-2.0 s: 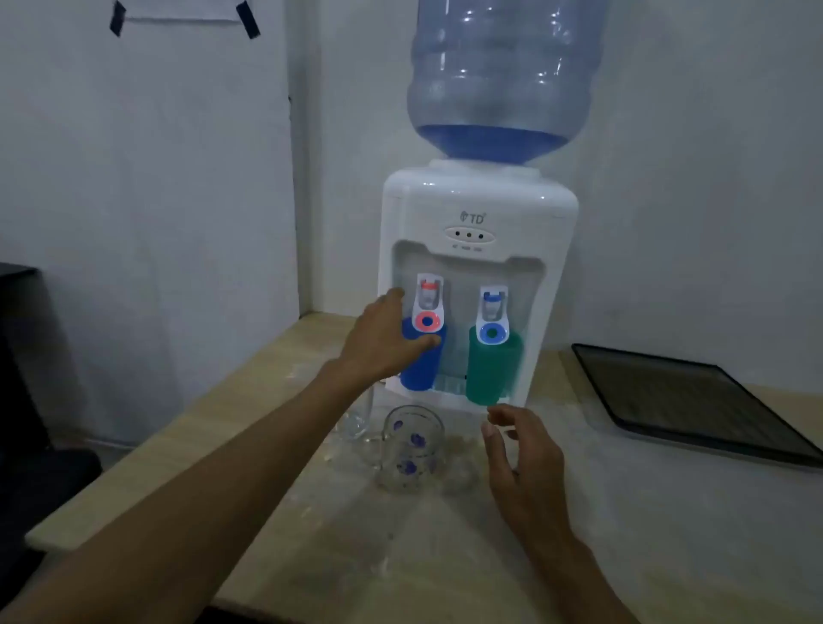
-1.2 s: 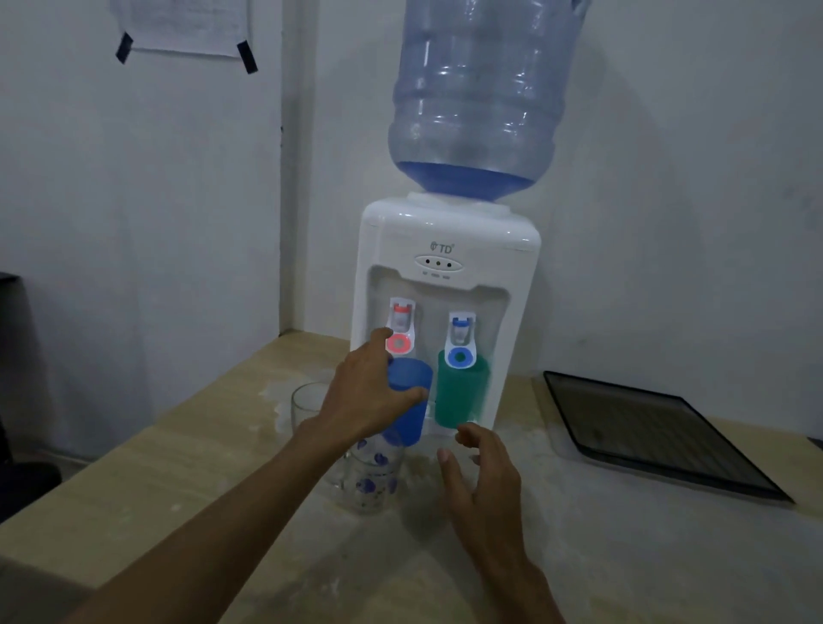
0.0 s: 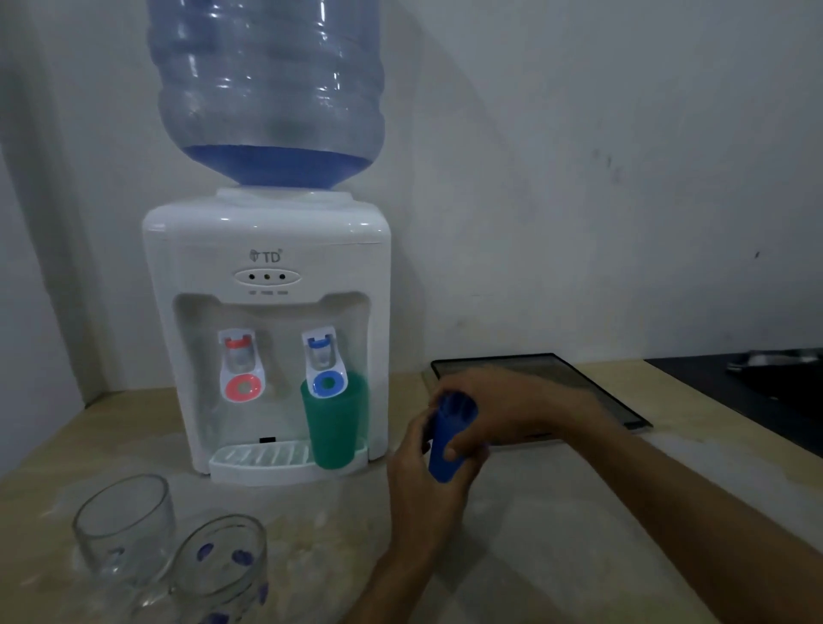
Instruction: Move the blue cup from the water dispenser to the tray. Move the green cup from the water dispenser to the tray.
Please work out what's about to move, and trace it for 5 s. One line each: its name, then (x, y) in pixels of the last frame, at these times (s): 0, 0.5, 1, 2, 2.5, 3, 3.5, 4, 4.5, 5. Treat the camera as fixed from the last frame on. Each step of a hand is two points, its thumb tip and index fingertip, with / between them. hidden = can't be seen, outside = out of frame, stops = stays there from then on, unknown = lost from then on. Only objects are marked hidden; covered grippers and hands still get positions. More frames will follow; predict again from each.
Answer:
blue plastic cup: (451, 435) (475, 342) (485, 350) (465, 356) stops
green plastic cup: (336, 422) (336, 422) (336, 422) (336, 422) (336, 422) (336, 422) (339, 418) (344, 436) (443, 446) (467, 433)
left hand: (490, 445)/(444, 398) (455, 451)/(428, 433) (453, 445)/(430, 431) (446, 443)/(429, 432) (439, 446)/(429, 436) (388, 439)/(365, 417) (370, 423)/(293, 406) (381, 444)/(310, 431) (475, 468)/(422, 421) (471, 466)/(443, 439)
right hand: (441, 453)/(431, 407) (469, 325)/(489, 326) (486, 332)/(484, 358) (453, 371)/(479, 363) (453, 408)/(470, 379) (450, 448)/(458, 420) (466, 447)/(470, 426) (472, 444)/(478, 419) (449, 458)/(462, 396) (495, 413)/(494, 389)

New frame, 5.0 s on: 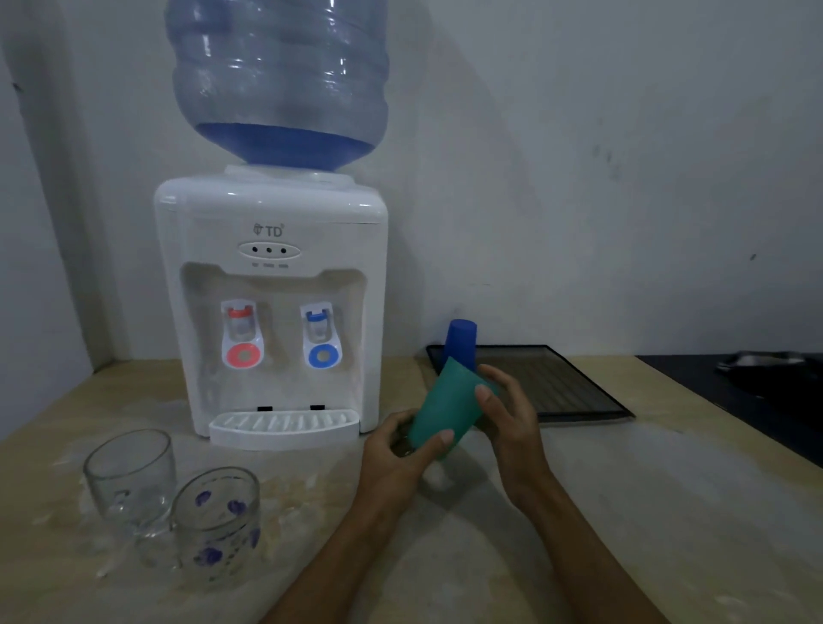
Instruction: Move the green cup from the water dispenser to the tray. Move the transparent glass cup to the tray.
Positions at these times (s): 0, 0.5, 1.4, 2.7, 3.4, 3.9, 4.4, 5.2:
green plastic cup: (451, 407) (414, 393) (547, 374) (498, 346) stops
plain clear glass mug: (134, 484) (134, 484) (134, 484) (134, 484) (134, 484) (134, 484) (134, 484) (152, 473)
left hand: (453, 436)/(429, 412) (415, 407)/(420, 407) (428, 430)/(420, 432) (430, 425)/(420, 436) (424, 432)/(423, 431) (427, 426)/(425, 425) (417, 433)/(403, 402) (134, 529)/(138, 459)
right hand: (478, 388)/(480, 368) (428, 435)/(459, 378) (552, 360)/(579, 341) (498, 328)/(529, 303) (431, 408)/(441, 379) (445, 408)/(449, 384) (426, 431)/(429, 401) (426, 423)/(429, 395)

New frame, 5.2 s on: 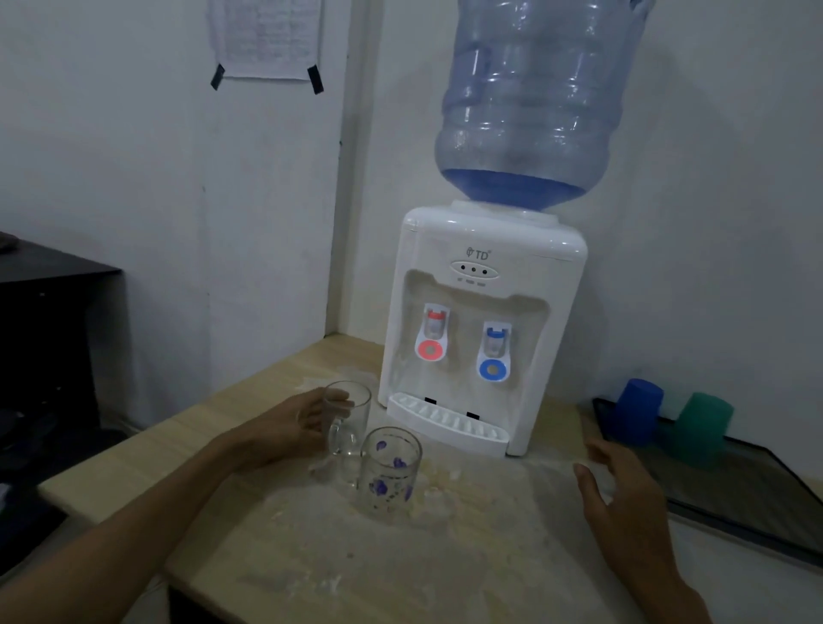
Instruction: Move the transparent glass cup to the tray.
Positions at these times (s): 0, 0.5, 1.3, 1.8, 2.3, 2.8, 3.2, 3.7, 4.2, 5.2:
plain clear glass mug: (346, 418) (340, 394) (548, 421) (586, 472) (584, 459) (596, 486) (598, 502) (683, 453) (714, 468) (650, 436)
left hand: (334, 449)/(346, 401) (347, 418)/(342, 379) (564, 467)/(560, 393) (617, 495)/(578, 435) (611, 472)/(579, 442) (595, 453)/(582, 470) (575, 446)/(587, 472) (599, 479)/(582, 459) (594, 491)/(577, 474) (589, 479)/(577, 474)
right hand: (579, 468)/(589, 442) (580, 465)/(590, 443) (608, 463)/(612, 438) (641, 440)/(651, 416) (597, 442)/(614, 420) (606, 471)/(594, 474) (600, 468)/(582, 473) (705, 447)/(680, 440) (692, 454)/(772, 467) (629, 447)/(668, 412)

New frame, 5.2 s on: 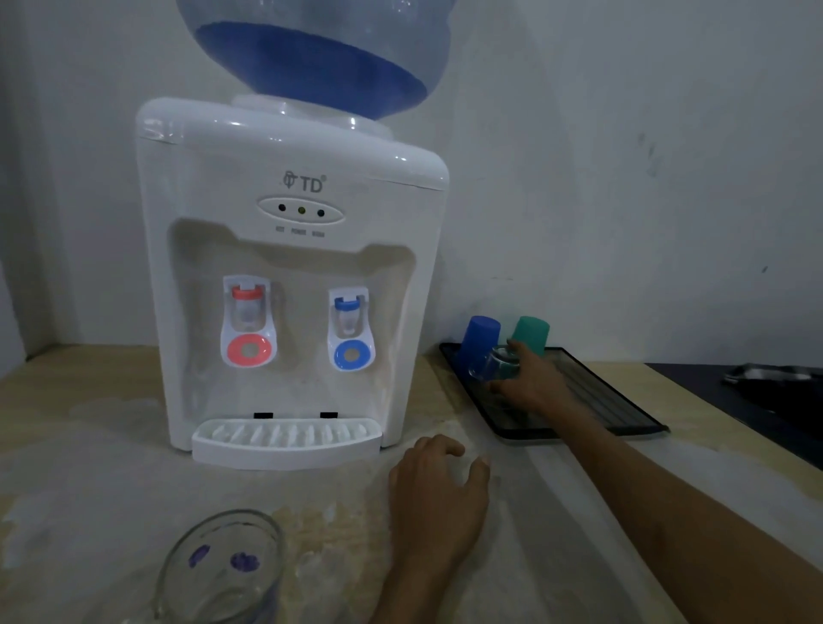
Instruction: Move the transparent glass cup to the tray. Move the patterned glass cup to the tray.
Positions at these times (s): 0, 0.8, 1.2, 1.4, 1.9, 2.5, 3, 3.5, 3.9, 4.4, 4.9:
glass mug with purple pattern: (222, 575) (222, 575) (222, 575) (222, 575) (222, 575) (222, 575) (227, 598) (371, 478) (496, 397) (498, 367) (533, 370)
left hand: (486, 450)/(468, 446) (486, 448)/(468, 448) (482, 449)/(468, 447) (467, 442)/(467, 447) (468, 433)/(458, 417) (323, 565)/(242, 492) outside/(219, 566) (415, 513)/(361, 448) (539, 417)/(490, 368) (527, 365)/(484, 351) (518, 336)/(494, 313)
right hand: (487, 388)/(509, 343) (491, 390)/(509, 349) (492, 369)/(533, 334) (485, 398)/(509, 361) (466, 425)/(476, 397) (466, 431)/(469, 403) (470, 428)/(472, 401) (481, 420)/(483, 396) (521, 402)/(525, 384) (499, 411)/(526, 361) (557, 379)/(534, 359)

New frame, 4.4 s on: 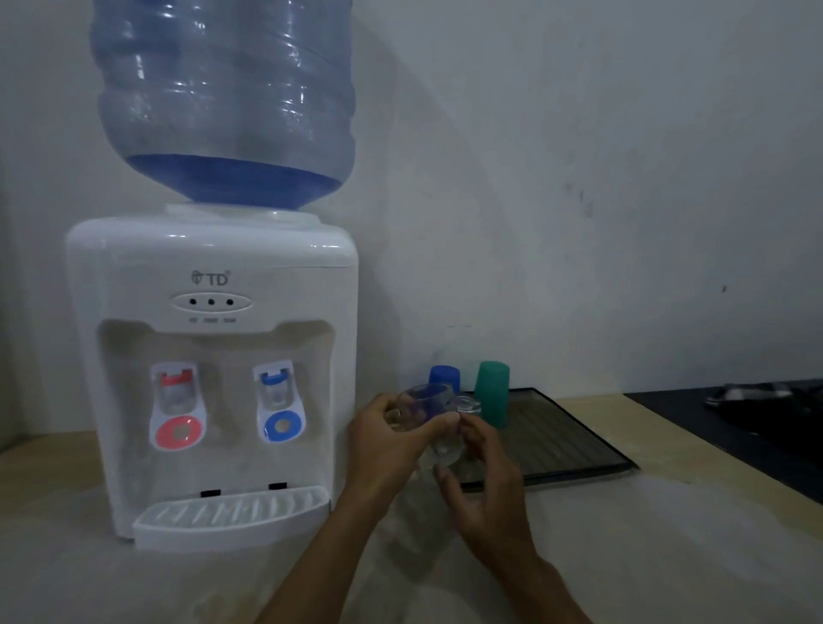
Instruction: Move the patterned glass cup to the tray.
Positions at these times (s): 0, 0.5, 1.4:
glass mug with purple pattern: (432, 422) (467, 421) (513, 406)
left hand: (454, 418)/(419, 406) (437, 392)/(424, 369) (451, 430)/(424, 406)
right hand: (434, 467)/(458, 413) (487, 429)/(469, 410) (512, 414)/(503, 402)

